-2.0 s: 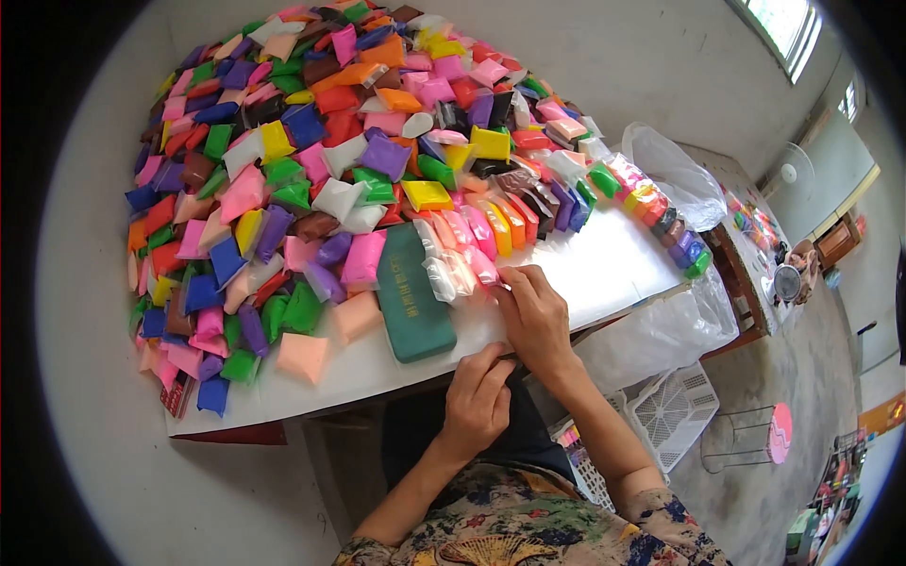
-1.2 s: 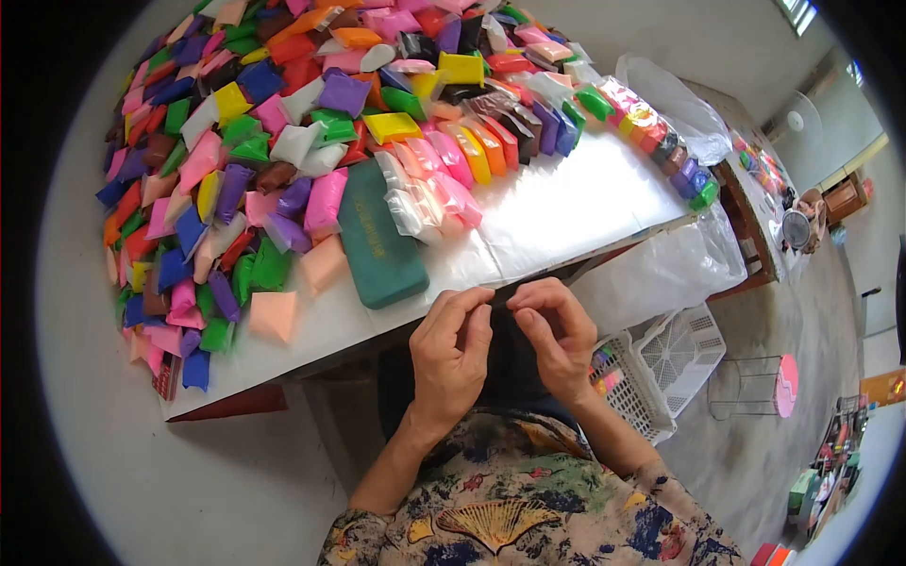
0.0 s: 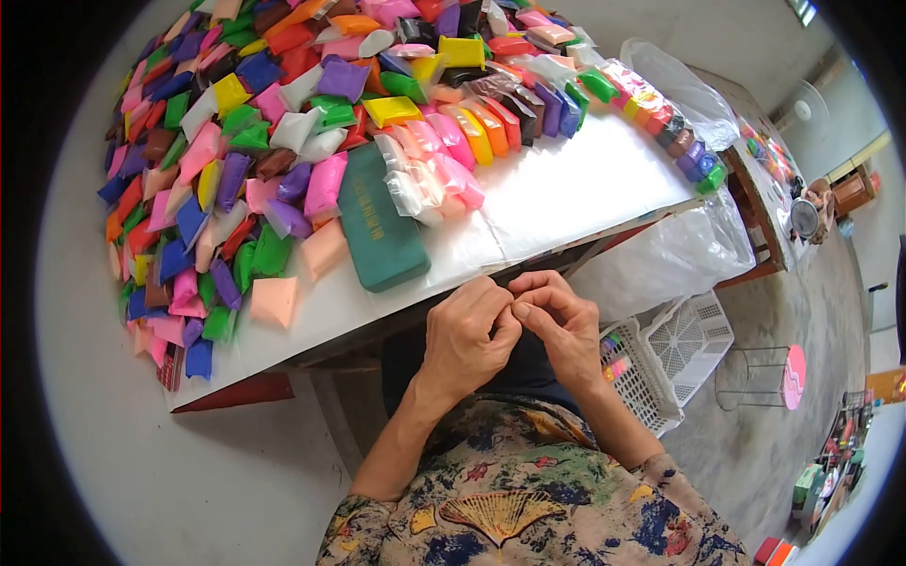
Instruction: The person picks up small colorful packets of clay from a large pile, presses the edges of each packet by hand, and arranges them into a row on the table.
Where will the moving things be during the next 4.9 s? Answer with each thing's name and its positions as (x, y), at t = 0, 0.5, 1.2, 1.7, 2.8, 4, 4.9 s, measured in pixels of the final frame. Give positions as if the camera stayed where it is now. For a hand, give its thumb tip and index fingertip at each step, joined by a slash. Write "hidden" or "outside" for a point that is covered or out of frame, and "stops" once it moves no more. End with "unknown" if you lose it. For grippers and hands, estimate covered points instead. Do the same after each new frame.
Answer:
hot pink clay packet: (396, 10) (396, 10) (396, 10) (396, 10) (396, 10) (397, 10) (526, 216)
left hand: (507, 308)/(505, 309) (499, 311)/(495, 315) (493, 304)/(497, 301) (480, 315)/(482, 309) (327, 299)/(341, 310) (332, 273)/(334, 280) (437, 333)/(430, 331)
right hand: (519, 305)/(511, 307) (558, 297)/(519, 297) (547, 295)/(505, 304) (521, 309)/(486, 313) (472, 150)/(455, 129) (412, 13)/outside (517, 221)/(552, 178)

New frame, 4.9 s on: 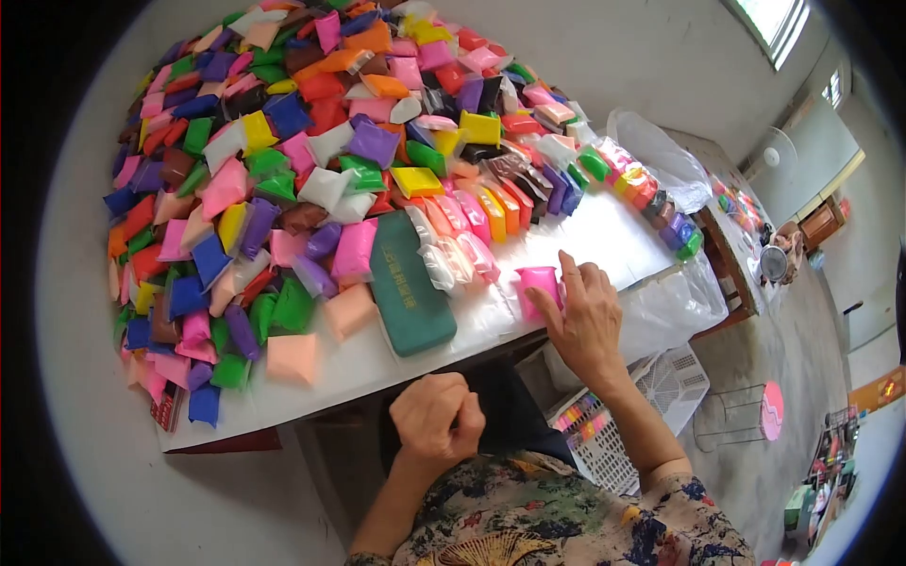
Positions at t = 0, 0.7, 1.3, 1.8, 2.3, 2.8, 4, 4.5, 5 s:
hot pink clay packet: (538, 290) (532, 293) (543, 289) (545, 285) (546, 282) (551, 283) (497, 247) stops
left hand: (467, 394)/(464, 392) (531, 344)/(533, 323) (535, 321)/(528, 315) (533, 317)/(531, 310) (533, 314)/(533, 308) (538, 323)/(536, 315) (525, 340)/(528, 320) (525, 350)/(526, 335) (505, 375)/(512, 363)
right hand: (531, 294)/(561, 256) (530, 322)/(534, 270) (559, 315)/(570, 305) (561, 310)/(570, 302) (561, 310)/(568, 303) (571, 299)/(586, 285) (518, 273)/(513, 235) stops

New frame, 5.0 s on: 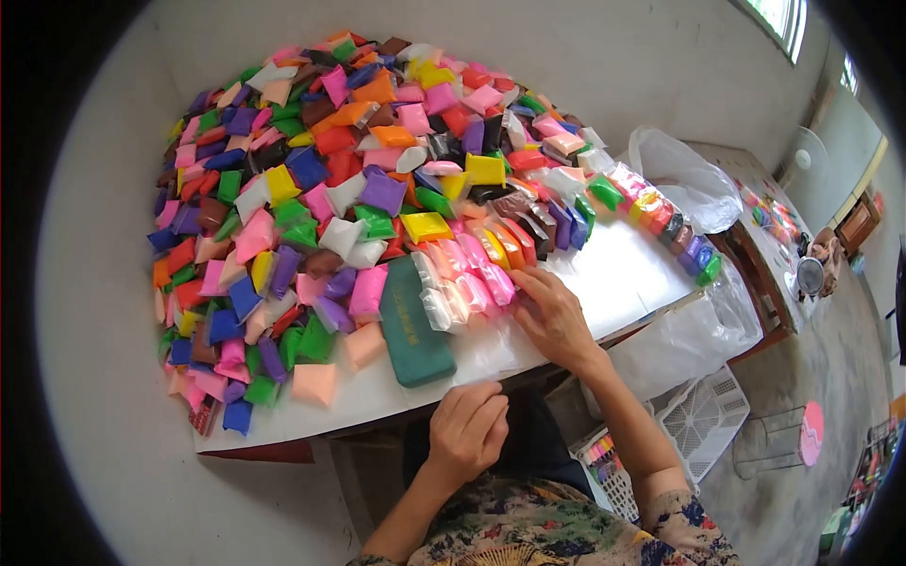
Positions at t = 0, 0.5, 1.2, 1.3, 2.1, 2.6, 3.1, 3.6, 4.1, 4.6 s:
left hand: (499, 408)/(502, 398) (352, 356)/(351, 349) (371, 354)/(369, 346) (372, 352)/(370, 344) (375, 351)/(373, 343) (376, 351)/(373, 341) (378, 354)/(375, 343) (374, 340)/(376, 332) stops
right hand: (514, 308)/(511, 273) (523, 306)/(521, 277) (540, 299)/(534, 285) (538, 302)/(534, 286) (550, 290)/(541, 276) (552, 281)/(542, 273) (545, 299)/(539, 290) (546, 299)/(540, 290) (544, 300)/(541, 292) (552, 268)/(544, 264)

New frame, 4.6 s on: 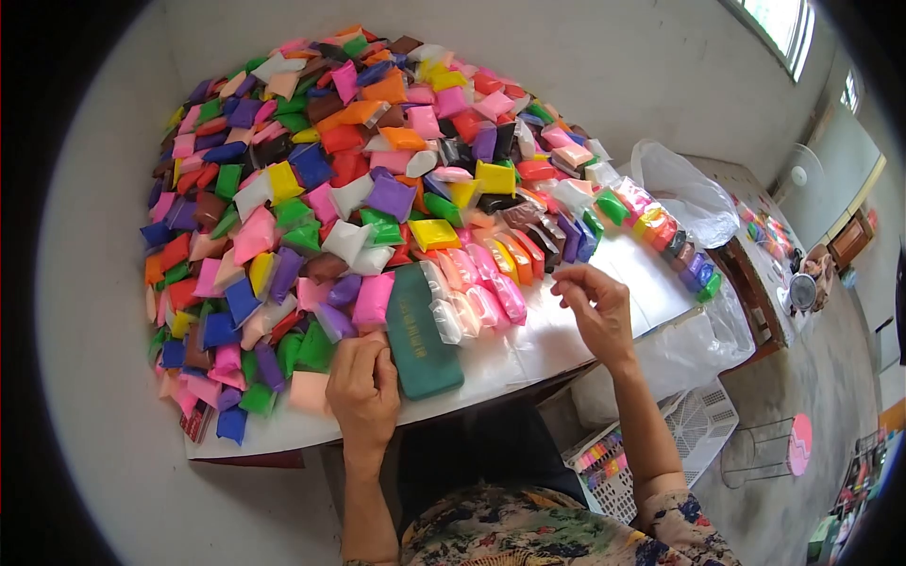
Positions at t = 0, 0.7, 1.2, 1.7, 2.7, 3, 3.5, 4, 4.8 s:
yellow clay packet: (495, 178) (495, 178) (491, 176) (565, 281) (564, 328) (576, 332) (572, 327) (589, 332) (527, 293)
left hand: (383, 353)/(382, 345) (385, 356)/(383, 346) (381, 355)/(379, 347) (369, 364)/(367, 352) (555, 373)/(554, 357) (572, 365)/(562, 350) (560, 358)/(561, 351) (575, 375)/(573, 361) (527, 380)/(528, 362)
right hand: (562, 283)/(554, 278) (500, 156)/(495, 153) (499, 186)/(500, 163) (571, 283)/(570, 271) (571, 351)/(571, 306) (602, 351)/(611, 336) (592, 347)/(596, 342) (581, 349)/(603, 316) (542, 310)/(532, 278)

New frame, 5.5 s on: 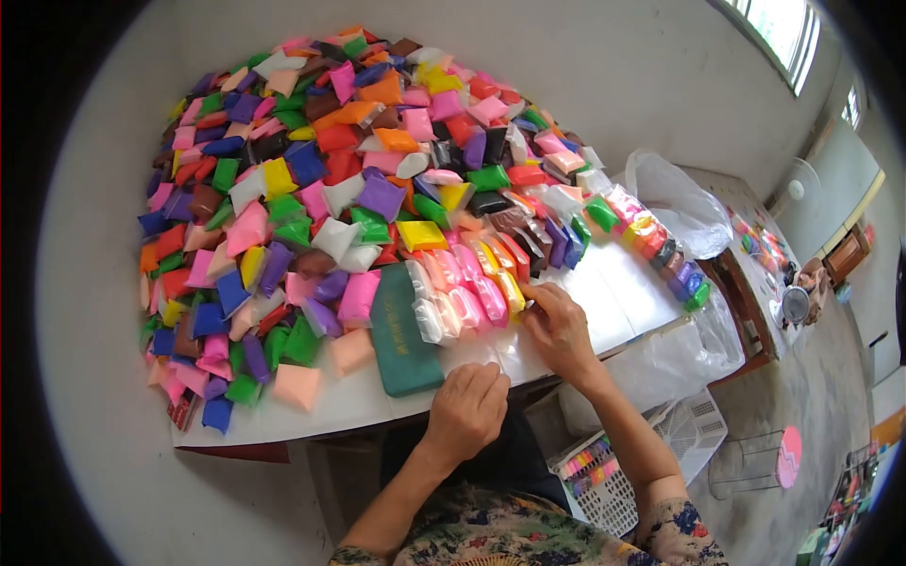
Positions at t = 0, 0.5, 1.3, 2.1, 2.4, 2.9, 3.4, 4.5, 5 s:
orange clay packet: (396, 140) (396, 140) (396, 140) (475, 158) (570, 327) (555, 331) stops
left hand: (497, 396)/(504, 377) (513, 386)/(512, 374) (514, 375)/(518, 361) (516, 369)/(514, 354) (517, 371)/(514, 363) (524, 368)/(522, 359) (540, 358)/(538, 344) (537, 366)/(539, 354) unknown
right hand: (526, 311)/(522, 288) (537, 320)/(533, 300) (430, 174)/(434, 163) (487, 158)/(500, 146) (576, 314)/(572, 303) (557, 356)/(557, 312) (565, 363)/(574, 320) (577, 363)/(581, 353) (567, 363)/(565, 345)

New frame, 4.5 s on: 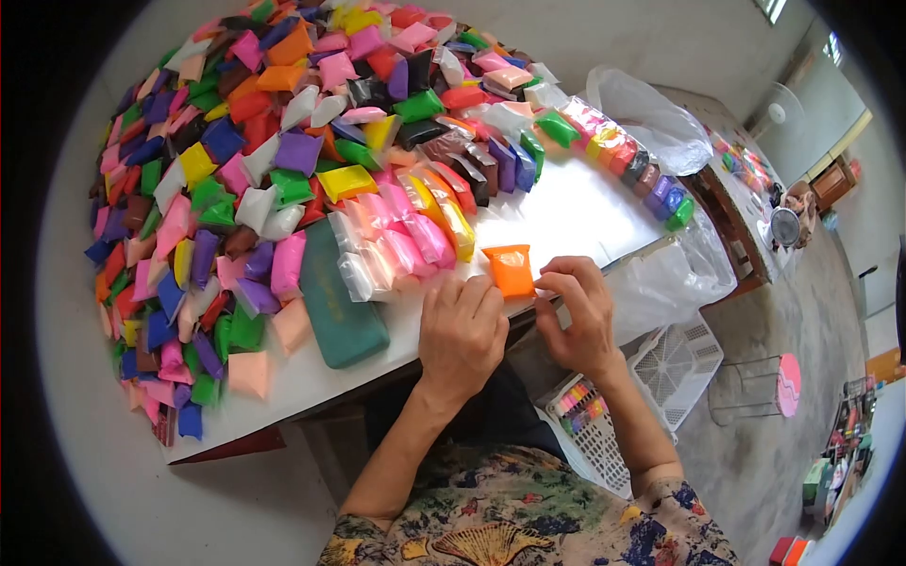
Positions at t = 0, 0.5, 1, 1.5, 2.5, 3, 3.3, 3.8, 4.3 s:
orange clay packet: (510, 272) (510, 270) (509, 270) (510, 270) (512, 271) (498, 275) (511, 274) (509, 273) (538, 262)
right hand: (542, 302)/(544, 289) (531, 302)/(523, 282) (532, 303)/(525, 285) (533, 303)/(525, 287) (538, 299)/(547, 297) (506, 307)/(500, 255) (535, 305)/(549, 273) (539, 300)/(547, 288) (526, 278)/(534, 243)

